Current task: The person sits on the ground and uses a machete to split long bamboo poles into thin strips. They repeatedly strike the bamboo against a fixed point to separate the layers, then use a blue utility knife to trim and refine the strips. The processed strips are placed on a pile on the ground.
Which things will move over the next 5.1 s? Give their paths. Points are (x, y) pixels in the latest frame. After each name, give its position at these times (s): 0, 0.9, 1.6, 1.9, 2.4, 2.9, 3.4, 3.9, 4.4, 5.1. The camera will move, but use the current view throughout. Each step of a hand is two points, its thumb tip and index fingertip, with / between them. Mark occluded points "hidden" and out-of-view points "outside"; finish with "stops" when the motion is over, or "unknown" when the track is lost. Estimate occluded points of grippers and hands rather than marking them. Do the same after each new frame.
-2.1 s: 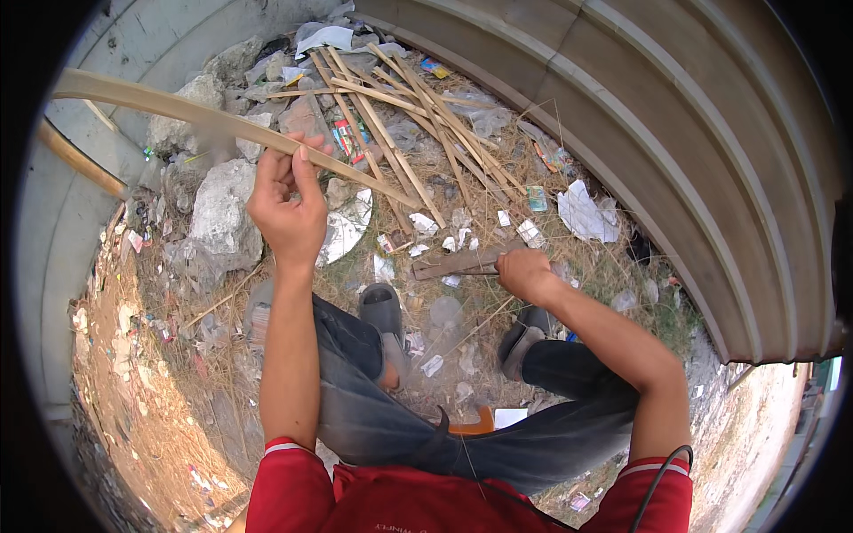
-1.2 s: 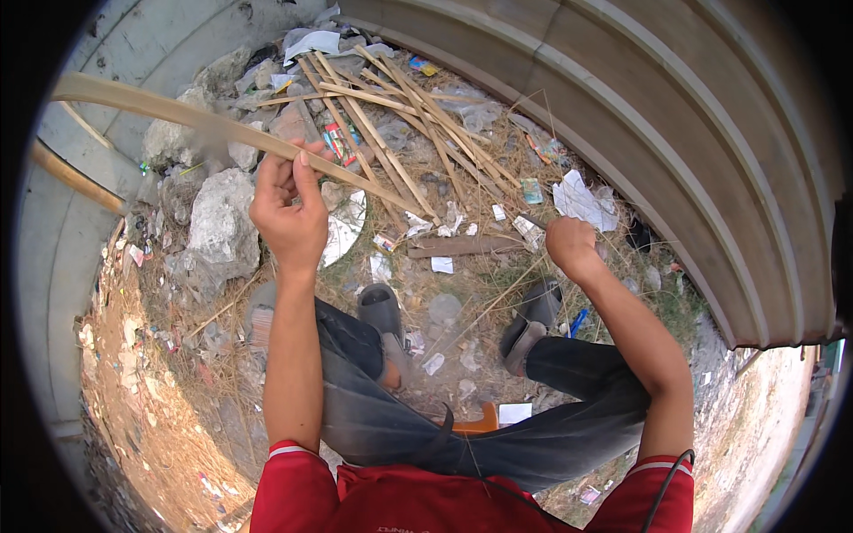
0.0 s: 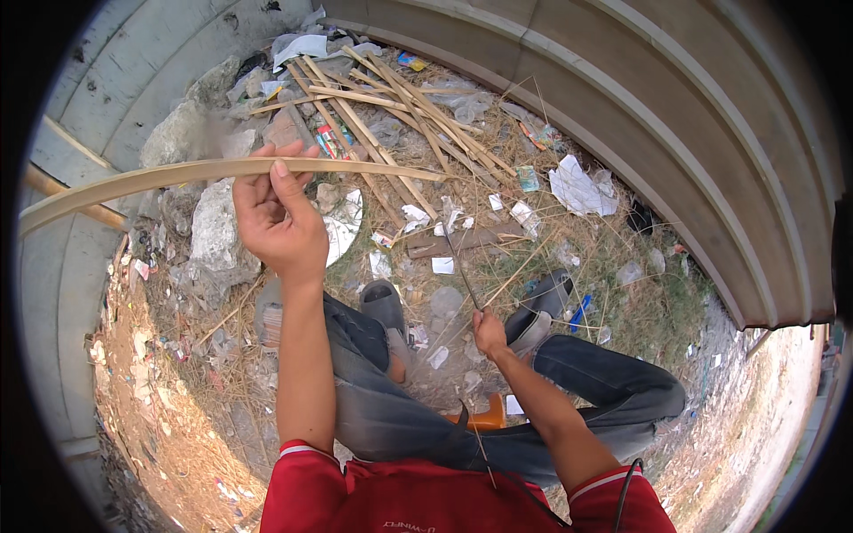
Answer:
long bamboo strip: (267, 165) (428, 109) (434, 99) (430, 104) (427, 110) (430, 113) (432, 111) (430, 111) (436, 111) (404, 125)
machete: (465, 280) (470, 266) (480, 278) (493, 237) (490, 249) (502, 257) (480, 274) (472, 289) (488, 250) (491, 231)
left hand: (282, 164)/(273, 146) (452, 156)/(450, 149) (457, 153)/(457, 149) (455, 157)/(458, 153) (449, 151)/(453, 147) (451, 148)/(453, 146) (454, 148)/(454, 145) (460, 142)/(456, 137) (460, 153)/(457, 149) (431, 137)/(442, 163)
right hand: (478, 312)/(484, 312) (465, 304)/(475, 304) (478, 309)/(482, 312) (487, 277)/(492, 280) (485, 290)/(491, 294) (487, 294)/(493, 301) (472, 307)/(481, 309) (467, 315)/(476, 316) (474, 296)/(483, 293) (486, 275)/(492, 279)

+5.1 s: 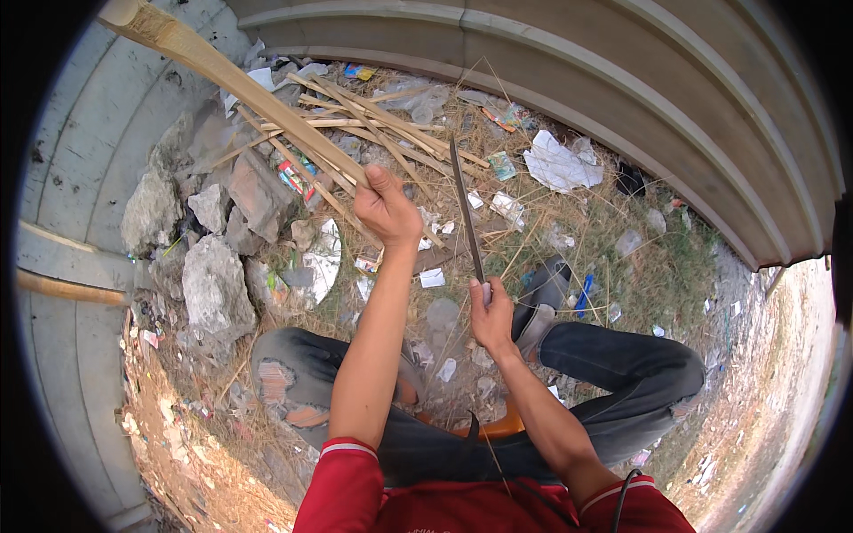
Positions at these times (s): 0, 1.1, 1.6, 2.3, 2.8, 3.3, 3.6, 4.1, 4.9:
long bamboo strip: (340, 160) (330, 167) (368, 160) (348, 164) (351, 161) (345, 161) (362, 159) (335, 170) (316, 194)
machete: (471, 237) (480, 268) (482, 264) (489, 240) (468, 294) (477, 254) (472, 275) (464, 289) (474, 269)
left hand: (370, 166)/(392, 188) (377, 168)/(401, 192) (411, 180)/(424, 201) (399, 179)/(414, 200) (404, 176)/(418, 196) (398, 177)/(414, 198) (414, 176)/(424, 197) (382, 176)/(399, 195) (363, 192)/(385, 215)
right hand: (474, 285)/(482, 287) (477, 306)/(483, 307) (468, 320)/(474, 320) (473, 302)/(478, 300) (469, 332)/(478, 332) (472, 300)/(476, 303) (460, 326)/(464, 329) (459, 332)/(463, 334) (465, 318)/(466, 321)

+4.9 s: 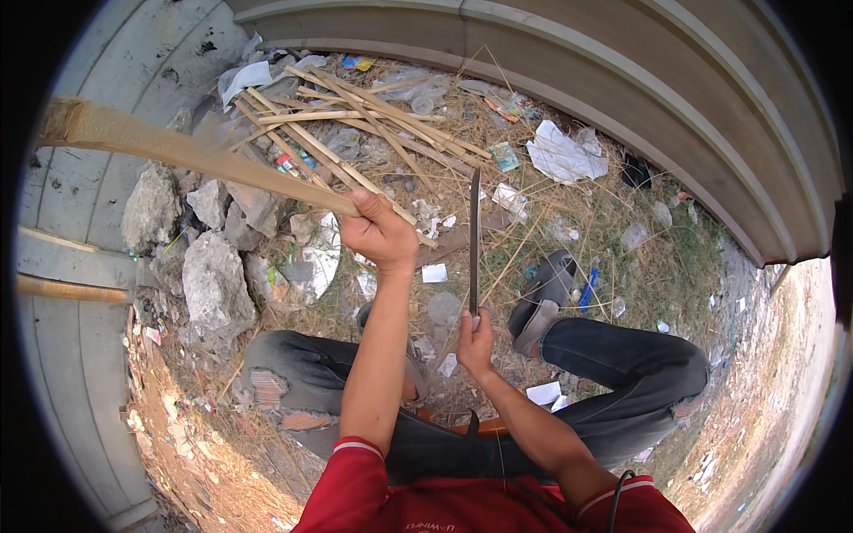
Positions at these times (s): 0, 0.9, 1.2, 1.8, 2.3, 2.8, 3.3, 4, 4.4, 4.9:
long bamboo strip: (307, 193) (325, 183) (317, 180) (317, 183) (320, 176) (311, 179) (307, 183) (306, 179) (287, 196) (298, 180)
machete: (475, 264) (481, 264) (472, 263) (474, 245) (483, 232) (474, 232) (471, 227) (447, 273) (475, 236) (465, 266)
left hand: (355, 190)/(379, 212) (383, 186)/(403, 206) (376, 184)/(396, 202) (367, 183)/(388, 198) (366, 189)/(381, 213) (355, 190)/(372, 215) (354, 192)/(371, 213) (356, 190)/(371, 212) (333, 199)/(356, 222) (339, 194)/(368, 207)
right hand: (465, 314)/(467, 317) (465, 315)/(468, 313) (464, 307)/(470, 310) (457, 301)/(458, 303) (469, 292)/(470, 297) (462, 292)/(469, 290) (460, 285)/(465, 290) (451, 323)/(460, 322) (457, 306)/(462, 304) (467, 305)/(476, 307)

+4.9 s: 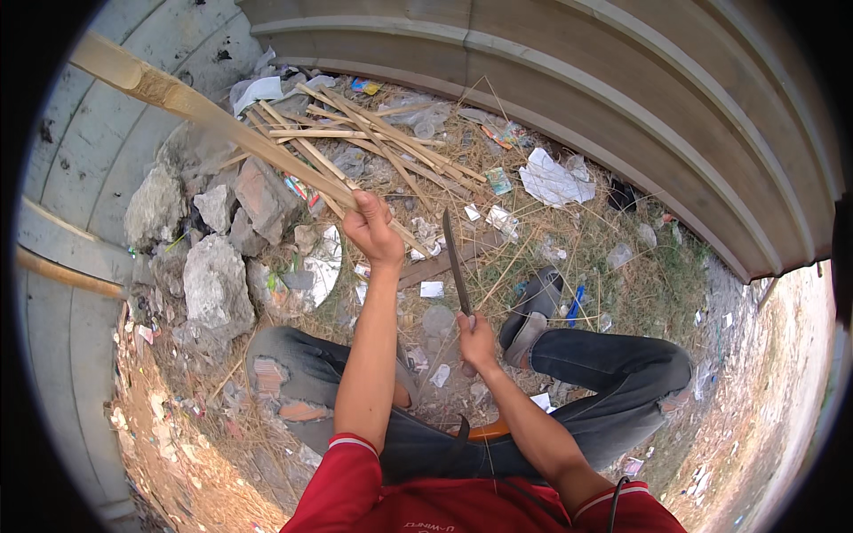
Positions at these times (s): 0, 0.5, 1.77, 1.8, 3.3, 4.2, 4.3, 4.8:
long bamboo strip: (320, 183) (363, 146) (370, 148) (371, 148) (371, 159) (337, 171) (356, 166) (330, 172)
machete: (458, 280) (456, 287) (445, 286) (445, 286) (464, 255) (441, 295) (446, 254) (444, 278)
left hand: (356, 197)/(379, 213) (385, 179)/(398, 192) (401, 186)/(408, 195) (401, 186)/(408, 195) (397, 187)/(407, 209) (374, 188)/(390, 202) (386, 187)/(400, 202) (362, 194)/(381, 212)
right hand: (460, 316)/(468, 320) (457, 321)/(464, 326) (452, 324)/(462, 324) (452, 325)/(462, 325) (462, 302)/(468, 307) (448, 332)/(454, 338) (450, 309)/(453, 316) (450, 325)/(459, 320)

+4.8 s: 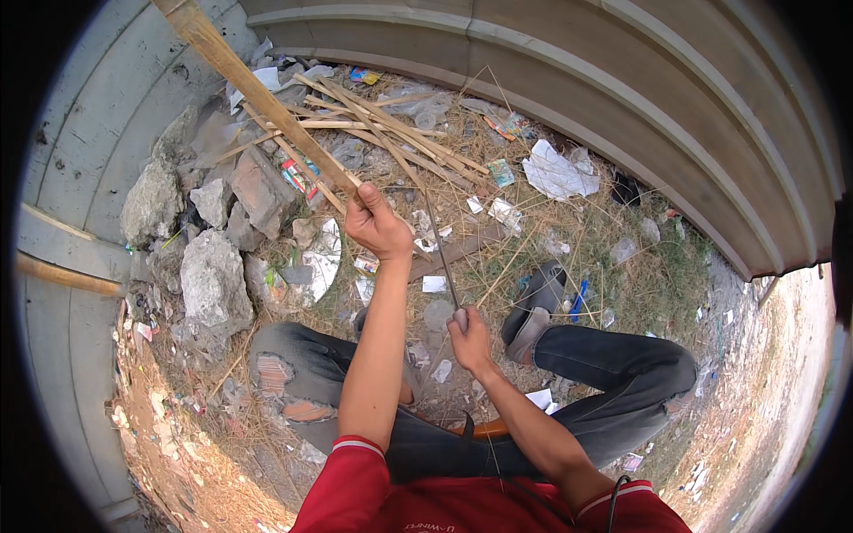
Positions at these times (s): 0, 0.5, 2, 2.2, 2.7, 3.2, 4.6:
long bamboo strip: (328, 165) (337, 158) (341, 155) (352, 152) (337, 156) (304, 178) (283, 277)
machete: (446, 273) (486, 225) (477, 276) (517, 227) (474, 218) (470, 234) (552, 212)
left hand: (362, 189)/(382, 207) (347, 191)/(383, 208) (351, 182)/(381, 208) (374, 183)/(395, 206) (373, 187)/(390, 203) (337, 200)/(365, 213) (130, 322)/(165, 310)
right hand: (452, 321)/(462, 317) (487, 291)/(476, 314) (482, 314)/(467, 338) (493, 295)/(470, 318) (464, 297)/(451, 329) (464, 308)/(457, 334) (506, 222)/(503, 228)

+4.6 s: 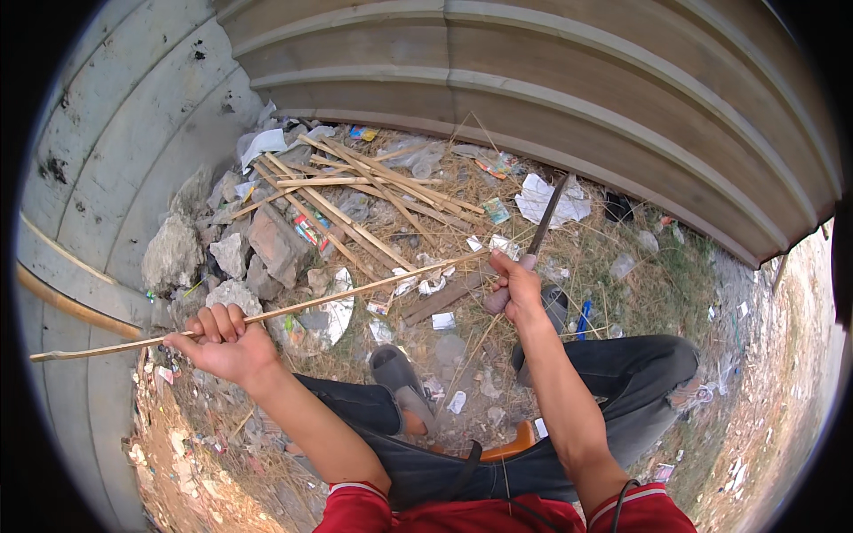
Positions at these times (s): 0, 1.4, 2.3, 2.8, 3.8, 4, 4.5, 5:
long bamboo strip: (300, 306) (320, 303) (311, 275) (302, 279) (351, 333) (372, 335) (239, 323) (315, 193)
machete: (538, 237) (526, 241) (467, 291) (529, 253) (599, 227) (603, 235) (552, 263) (526, 195)
left hand: (164, 338)/(198, 329) (167, 357)/(215, 351) (195, 367)/(239, 343) (159, 389)/(194, 377) (157, 378)/(178, 380) (169, 390)/(171, 367) (124, 351)/(180, 335) (311, 209)/(355, 220)
right hand: (496, 252)/(496, 258) (498, 245)/(499, 245) (428, 313)/(438, 316) (491, 283)/(483, 297) (572, 234)/(559, 238) (584, 224)/(573, 226) (536, 261)/(530, 277) (533, 277)/(504, 311)

